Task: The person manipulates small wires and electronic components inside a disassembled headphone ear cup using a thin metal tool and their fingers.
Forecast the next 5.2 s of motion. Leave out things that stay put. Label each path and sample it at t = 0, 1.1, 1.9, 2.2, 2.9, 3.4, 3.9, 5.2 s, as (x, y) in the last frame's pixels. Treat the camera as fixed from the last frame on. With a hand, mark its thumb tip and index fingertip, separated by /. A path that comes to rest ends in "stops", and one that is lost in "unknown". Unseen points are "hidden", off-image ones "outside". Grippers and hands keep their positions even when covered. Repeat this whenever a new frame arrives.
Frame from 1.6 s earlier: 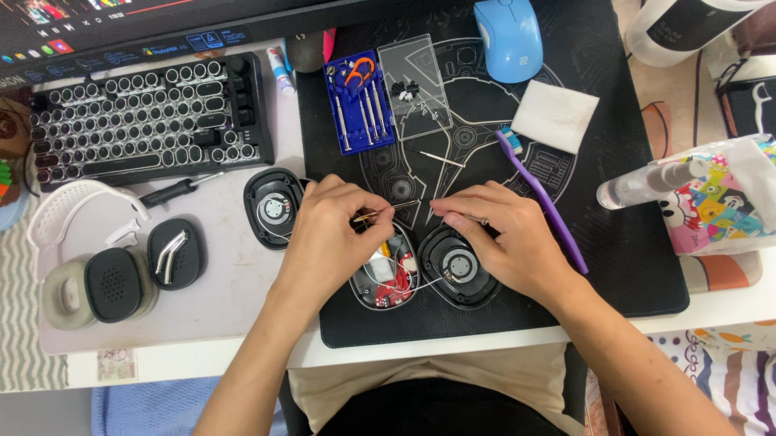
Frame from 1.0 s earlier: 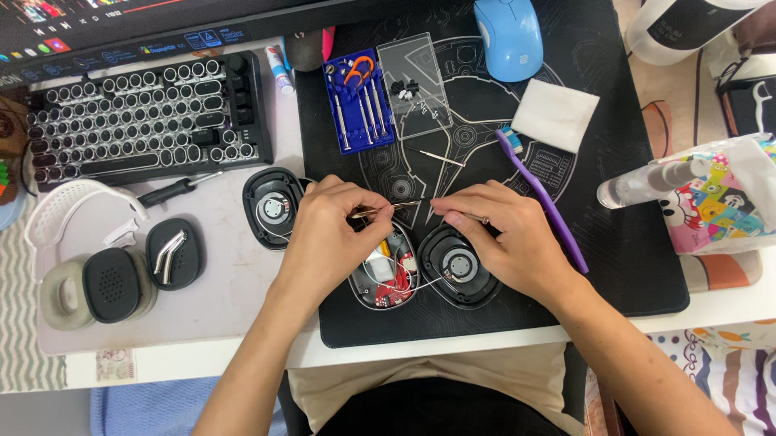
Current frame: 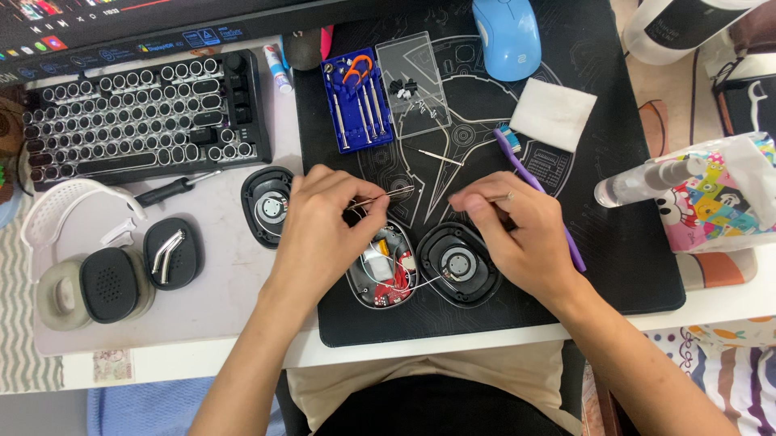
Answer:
gold metal tweezers: (381, 197) (291, 253) (337, 280) (360, 300) (360, 310) (356, 312) stops
thin silver precision screwdriver: (485, 201) hidden (369, 266) (390, 261) (390, 259) (397, 268) stops
left hand: (384, 201)/(383, 201) (281, 266)/(280, 251) (334, 302)/(325, 272) (362, 329)/(366, 315) (359, 336)/(366, 322) (352, 341)/(363, 327) (348, 339)/(361, 328) (336, 324)/(338, 330)
right hand: (467, 193)/(451, 203) (414, 201)/(414, 197) (341, 268)/(336, 268) (346, 277)/(343, 282) (345, 290)/(342, 294) (348, 285)/(343, 290) (346, 287)/(341, 290) (348, 283)/(347, 285)

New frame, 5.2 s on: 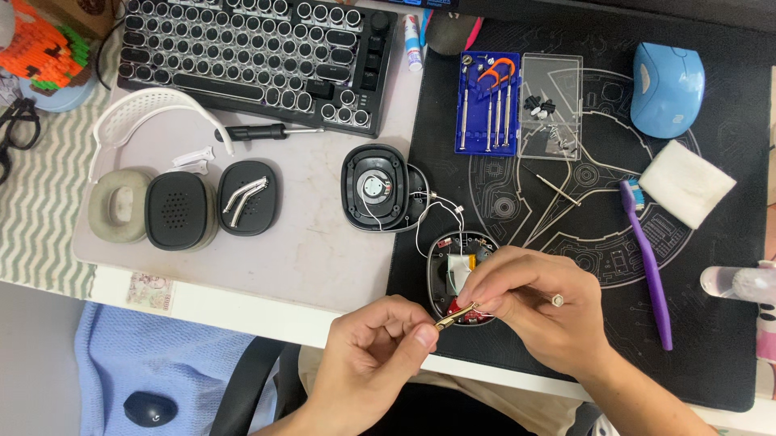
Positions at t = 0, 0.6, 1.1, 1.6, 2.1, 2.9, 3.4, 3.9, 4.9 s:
gold metal tweezers: (451, 319) (447, 316) (448, 316) (446, 316) (446, 316) (441, 312) (441, 312) (440, 311) (415, 278)
thin silver precision screwdriver: (543, 299) (540, 295) (541, 296) (541, 297) (540, 298) (535, 312) (535, 312) (534, 324) (587, 258)
left hand: (431, 330)/(431, 337) (427, 326)/(427, 335) (428, 328)/(428, 335) (425, 328)/(425, 335) (424, 327)/(424, 333) (419, 324)/(417, 330) (418, 323)/(418, 332) (418, 323)/(416, 329) (399, 295)/(399, 288)
right hand: (480, 299)/(475, 300) (477, 295)/(472, 298) (477, 295)/(472, 298) (476, 299)/(469, 299) (476, 293)/(470, 299) (474, 285)/(464, 291) (475, 289)/(464, 291) (477, 292)/(469, 292) (539, 261)/(531, 259)

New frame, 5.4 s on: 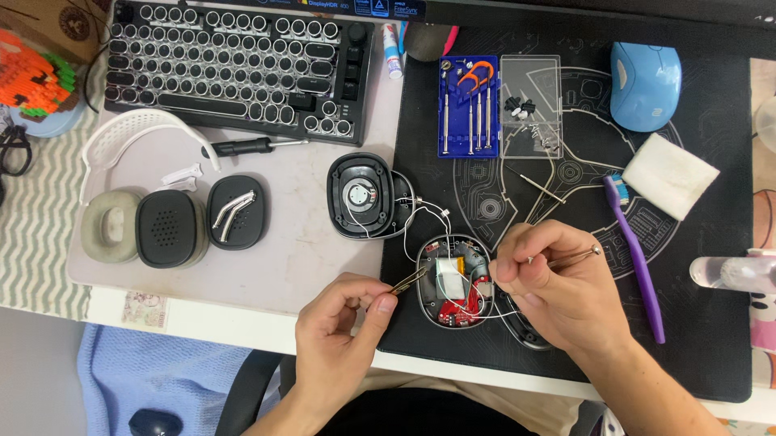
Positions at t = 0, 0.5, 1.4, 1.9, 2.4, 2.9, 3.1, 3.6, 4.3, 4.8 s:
gold metal tweezers: (405, 283) (479, 197) (487, 186) stops
thin silver precision screwdriver: (567, 256) (677, 206) (543, 318) (506, 337) (481, 358) (456, 378) (459, 377) (472, 380) (496, 336) (497, 333)
left hand: (389, 301)/(389, 292) (470, 194)/(462, 191) (448, 283)/(458, 287) (432, 296)/(443, 295) (440, 336)/(403, 273) (418, 337)/(427, 339) (422, 342)/(430, 341) (445, 356)/(451, 349) (434, 337)/(431, 341) (413, 304)/(422, 301)
right hand: (529, 263)/(521, 259) (620, 183)/(611, 177) (470, 289)/(461, 286) (452, 294)/(452, 294) (458, 256)/(450, 254) (445, 331)/(423, 339) (461, 337)/(434, 338) (472, 357)/(457, 349) (503, 347)/(472, 335) (492, 328)/(482, 328)

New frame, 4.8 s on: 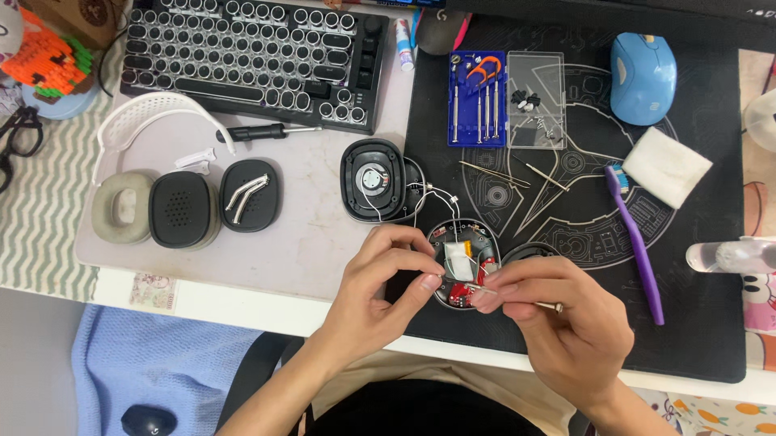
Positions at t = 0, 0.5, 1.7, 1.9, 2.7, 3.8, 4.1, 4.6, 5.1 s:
thin silver precision screwdriver: (515, 299) (508, 296) (471, 256) (470, 263) (476, 247) stops
left hand: (432, 276)/(440, 273) (442, 276)/(448, 275) (442, 274)/(439, 230) (442, 276)/(438, 230) (442, 274)/(439, 228) (440, 269)/(440, 238) stops
right hand: (512, 294)/(501, 296) (495, 284)/(486, 295) (465, 248)/(447, 256) (461, 256)/(444, 258) (468, 242)/(452, 250) (466, 236)/(456, 244) (469, 237)/(456, 244) (465, 236)/(453, 243) (462, 238)/(453, 243)

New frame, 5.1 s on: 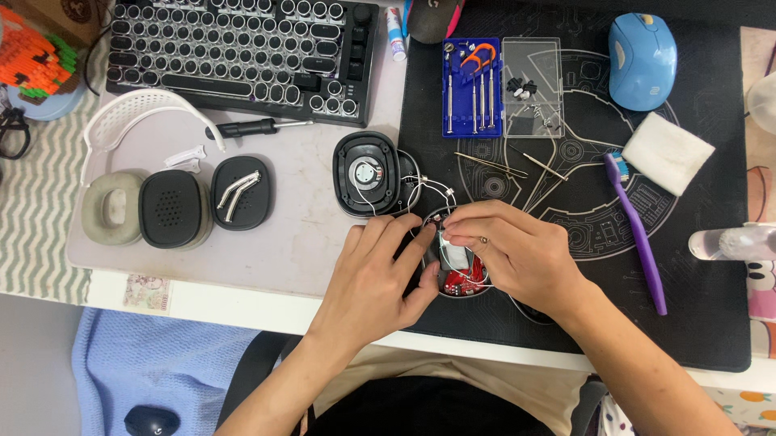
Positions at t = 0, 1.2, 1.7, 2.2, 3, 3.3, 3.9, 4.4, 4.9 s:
thin silver precision screwdriver: (472, 237) (492, 235) hidden hidden hidden hidden hidden hidden hidden
open ear cup with red circuit board and battery: (457, 253) (457, 251) (458, 251) (463, 257) (468, 256) (471, 252) stops
left hand: (434, 262)/(433, 230) (438, 281)/(425, 244) (467, 308)/(426, 232) (415, 284)/(437, 226) (403, 268)/(412, 249) (411, 276)/(414, 258) (426, 279)/(418, 255) stops
right hand: (456, 230)/(446, 235) (476, 224)/(471, 225) (475, 286)/(458, 268) (450, 312)/(489, 246) (456, 297)/(482, 239) (461, 294)/(481, 243) (463, 291)/(487, 241) (450, 293)/(488, 248) (451, 292)/(489, 241)

